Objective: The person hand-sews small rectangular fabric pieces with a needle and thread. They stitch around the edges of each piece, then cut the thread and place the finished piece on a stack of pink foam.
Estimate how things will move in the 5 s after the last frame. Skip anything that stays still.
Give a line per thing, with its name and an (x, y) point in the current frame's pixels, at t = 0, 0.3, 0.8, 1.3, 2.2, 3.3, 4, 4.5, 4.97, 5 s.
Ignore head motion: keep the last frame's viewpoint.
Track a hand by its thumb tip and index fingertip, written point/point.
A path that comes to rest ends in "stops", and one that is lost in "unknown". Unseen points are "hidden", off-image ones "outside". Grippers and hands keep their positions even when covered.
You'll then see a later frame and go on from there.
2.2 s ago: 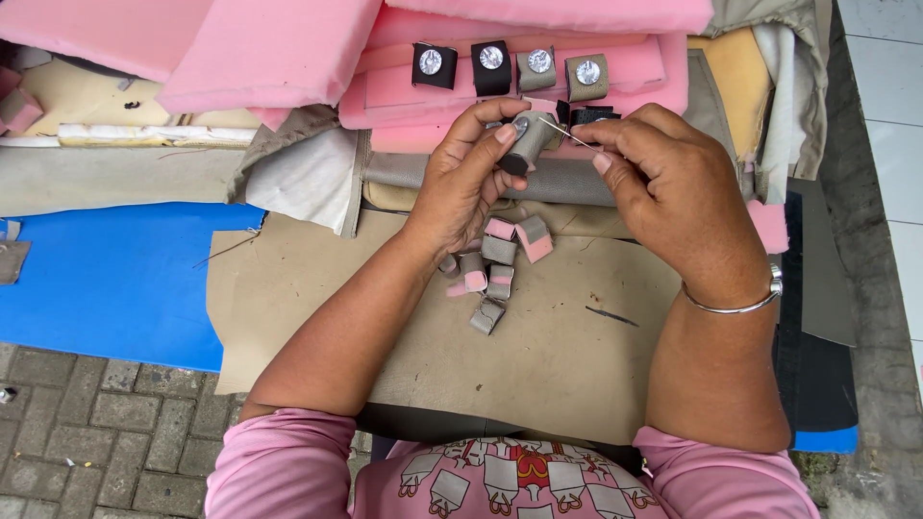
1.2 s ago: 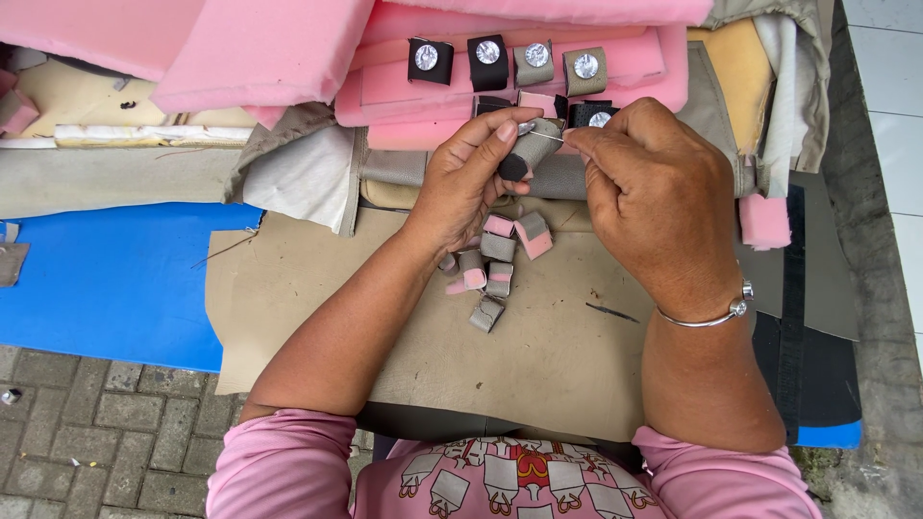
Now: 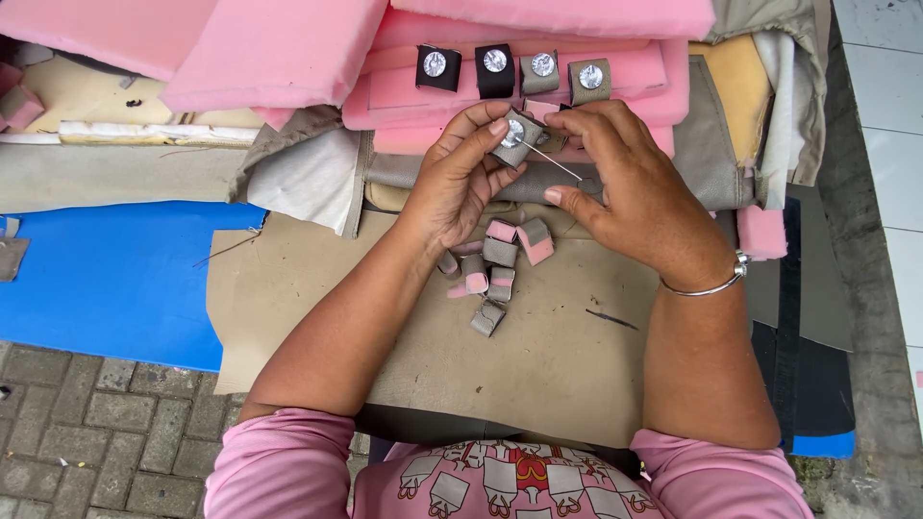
grey fabric piece with rhinestone button: (516, 138) (518, 137) (530, 143) (516, 134) (524, 152) (504, 138) (539, 173) (525, 163) stops
long sewing needle with thread: (549, 160) (540, 155) (540, 161) (525, 147) (508, 125) (490, 131) (534, 128) (541, 121) (552, 119) (553, 118)
scissors with black and orange handles: hidden hidden hidden hidden hidden (552, 74) (595, 271) stops
left hand: (502, 127)/(506, 110) (503, 129)/(506, 109) (523, 139)/(519, 114) (508, 122)/(508, 102) (527, 142)/(524, 121) (491, 128)/(504, 105) (542, 173)/(539, 142) (539, 165)/(537, 133) stops
right hand: (550, 191)/(548, 117) (556, 183)/(551, 125) (556, 164)/(551, 175) (559, 190)/(557, 177) (552, 145)/(558, 165) (617, 97)/(617, 101) (570, 159)/(569, 126) (529, 136)/(535, 145) (549, 108)/(551, 123) (547, 108)/(547, 122)

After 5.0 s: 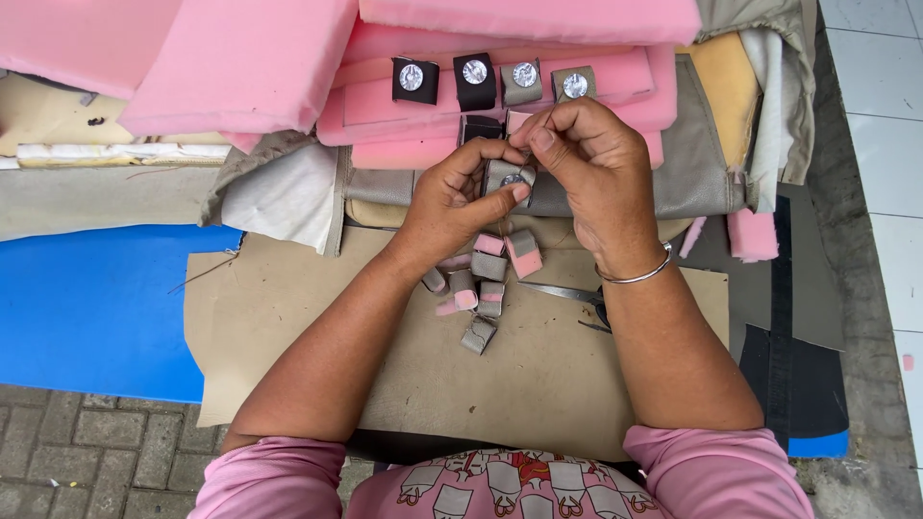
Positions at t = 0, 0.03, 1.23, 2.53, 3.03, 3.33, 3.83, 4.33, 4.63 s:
grey fabric piece with rhinestone button: (508, 182) (508, 182) (488, 171) (520, 165) (523, 168) (521, 167) (508, 152) (509, 156) (508, 160)
long sewing needle with thread: (534, 140) (535, 139) (606, 63) (549, 183) (558, 184) (560, 185) (539, 190) (533, 190) (528, 189)
left hand: (524, 185)/(521, 150) (524, 185)/(521, 151) (474, 178)/(505, 149) (506, 157)/(512, 140) (515, 165)/(514, 143) (526, 176)/(516, 142) (509, 159)/(499, 132) (499, 151)/(500, 133) (513, 164)/(503, 141)
right hand: (530, 129)/(532, 144) (528, 128)/(528, 143) (593, 103)/(607, 101) (572, 198)/(558, 189) (583, 196)/(565, 192) (585, 197)/(567, 190) (553, 199)/(547, 194) (546, 198)/(547, 193) (538, 201)/(539, 198)

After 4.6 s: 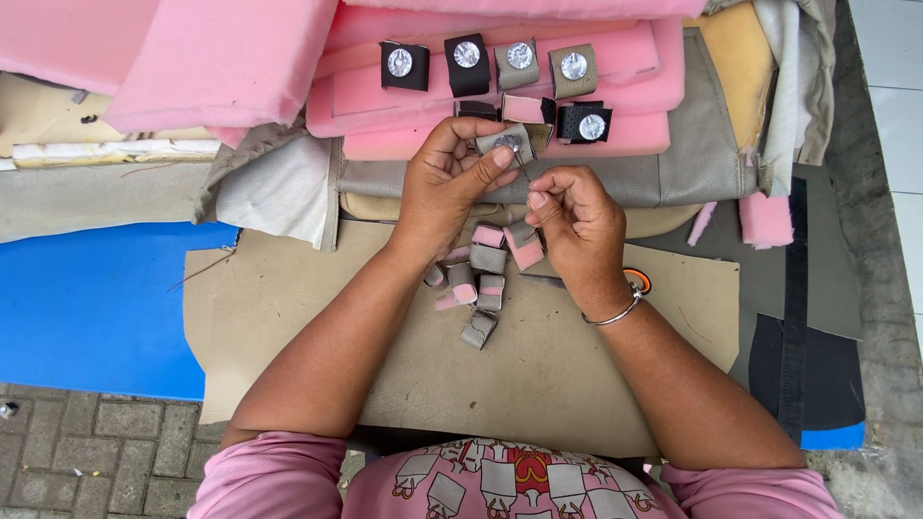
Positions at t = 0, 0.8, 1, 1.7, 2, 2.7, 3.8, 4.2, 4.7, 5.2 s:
grey fabric piece with rhinestone button: (505, 147) (500, 152) (498, 157) (498, 171) (485, 165) (484, 169) (490, 180) (494, 183) (496, 187) (498, 159)
long sewing needle with thread: (526, 177) (521, 178) (519, 183) (522, 192) (517, 189) (523, 202) (525, 219) (525, 215) (530, 214) (531, 189)
left hand: (509, 151)/(500, 127) (486, 130)/(489, 133) (486, 132)/(489, 140) (492, 133)/(490, 156) (481, 126)/(478, 146) (479, 125)/(483, 148) (492, 134)/(491, 157) (494, 139)/(496, 164) (496, 142)/(497, 166) (477, 130)/(479, 138)
right hand: (537, 190)/(538, 186) (534, 191)/(532, 186) (532, 198)/(527, 196) (543, 208)/(528, 197) (534, 205)/(519, 192) (542, 206)/(532, 202) (534, 239)/(530, 226) (538, 236)/(539, 231) (541, 228)/(540, 227) (549, 202)/(542, 209)

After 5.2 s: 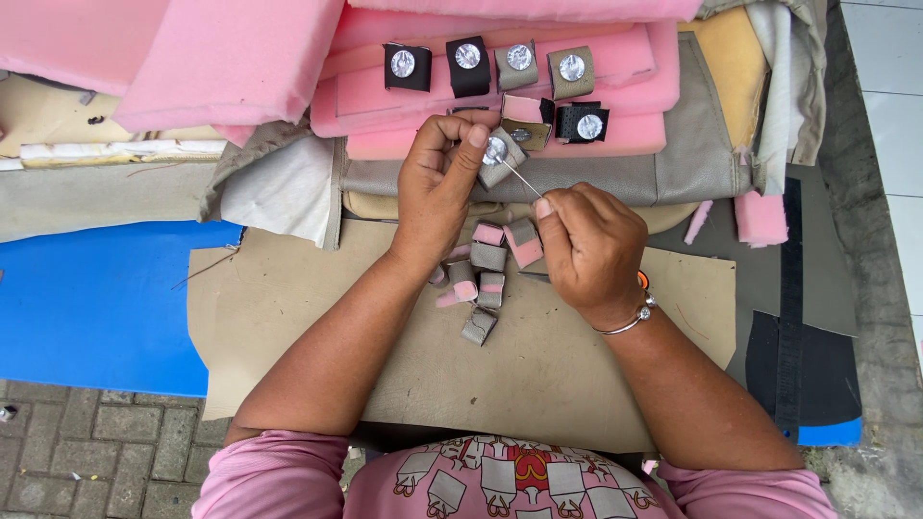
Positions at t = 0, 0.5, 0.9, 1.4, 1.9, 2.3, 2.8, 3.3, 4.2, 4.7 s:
grey fabric piece with rhinestone button: (498, 157) (512, 142) (496, 140) (507, 153) (510, 155) (509, 155) (513, 156) (502, 147) (501, 152) (521, 172)
long sewing needle with thread: (529, 186) (536, 169) (530, 174) (542, 170) (539, 175) (539, 173) (543, 173) (530, 176) (520, 179) (522, 168)
left hand: (477, 129)/(478, 137) (506, 148)/(491, 132) (481, 126)/(478, 113) (508, 156)/(504, 127) (498, 143)/(509, 132) (494, 138)/(510, 126) (500, 140)/(510, 127) (507, 150)/(496, 118) (505, 149)/(496, 122) (528, 169)/(520, 148)
right hand: (547, 198)/(541, 206) (546, 182)/(529, 186) (543, 187)/(533, 179) (558, 185)/(548, 174) (560, 193)/(549, 182) (563, 192)/(553, 180) (563, 191)/(553, 177) (542, 181)/(527, 187) (532, 188)/(527, 191) (536, 187)/(532, 204)

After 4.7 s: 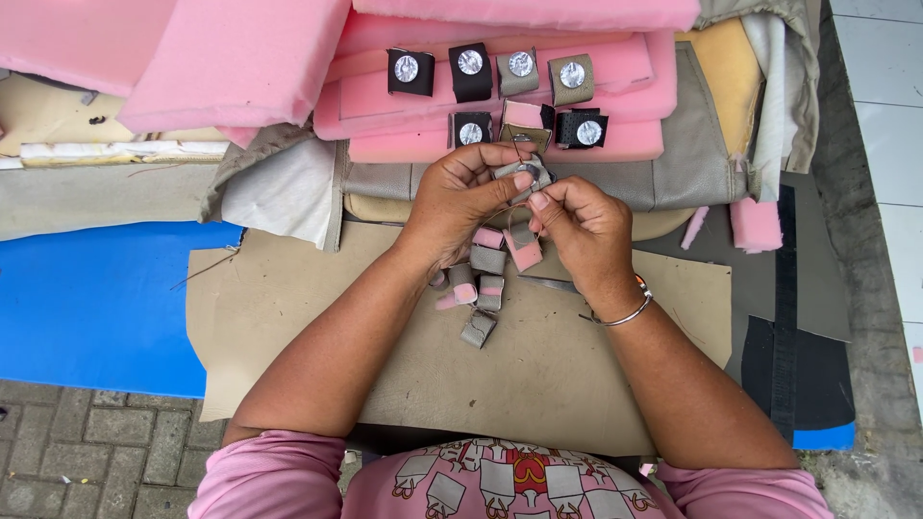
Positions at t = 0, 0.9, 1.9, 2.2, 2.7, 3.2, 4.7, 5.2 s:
grey fabric piece with rhinestone button: (524, 177) (539, 224) (540, 222) (526, 209) (532, 227) (522, 236) (518, 221) (522, 234)
long sewing needle with thread: (525, 173) (559, 196) (696, 122) (670, 145) (603, 164) (663, 147) (684, 147) (640, 148)
left hand: (531, 174)/(523, 153) (543, 230)/(545, 207) (544, 194)/(550, 204) (528, 171)/(542, 183) (538, 202)/(559, 178) (547, 209)/(550, 211) (553, 228)/(554, 217) (542, 211)/(542, 210)
right hand: (539, 191)/(534, 208) (556, 186)/(561, 187) (699, 119)/(686, 126) (698, 125)/(681, 133) (625, 146)/(622, 154) (689, 130)/(676, 138) (717, 130)/(699, 135) (642, 144)/(632, 149)

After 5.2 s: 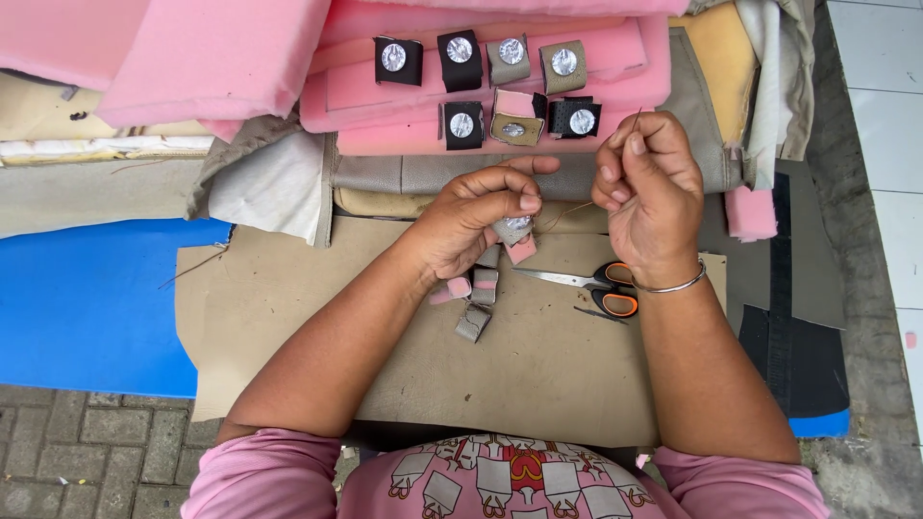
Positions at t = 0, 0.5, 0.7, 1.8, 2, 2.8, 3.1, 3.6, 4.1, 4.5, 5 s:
grey fabric piece with rhinestone button: (513, 226) (514, 217) (511, 210) (501, 203) (494, 196) (480, 174) (482, 178) (493, 182) (496, 188) (496, 183) (510, 196)
long sewing needle with thread: (632, 137) (567, 166) (568, 174) (563, 177) (576, 177) (651, 179) hidden hidden hidden hidden hidden
left hand: (533, 203)/(534, 201) (534, 185)/(543, 177) (536, 191)/(535, 176) (517, 172)/(516, 174) (511, 166)/(510, 169) (504, 164)/(502, 163) (510, 160)/(508, 156) (527, 181)/(524, 168) (515, 164)/(516, 165) (512, 156)/(515, 159) (515, 156)/(520, 137)
right hand: (634, 133)/(623, 138) (541, 193)/(546, 163) (540, 190)/(548, 176) (537, 189)/(540, 181) (546, 194)/(549, 187) (628, 190)/(598, 204) (567, 172)/(556, 156) (541, 176)/(539, 177) (542, 175)/(536, 181) (535, 182)/(525, 182) (539, 177)/(535, 167)

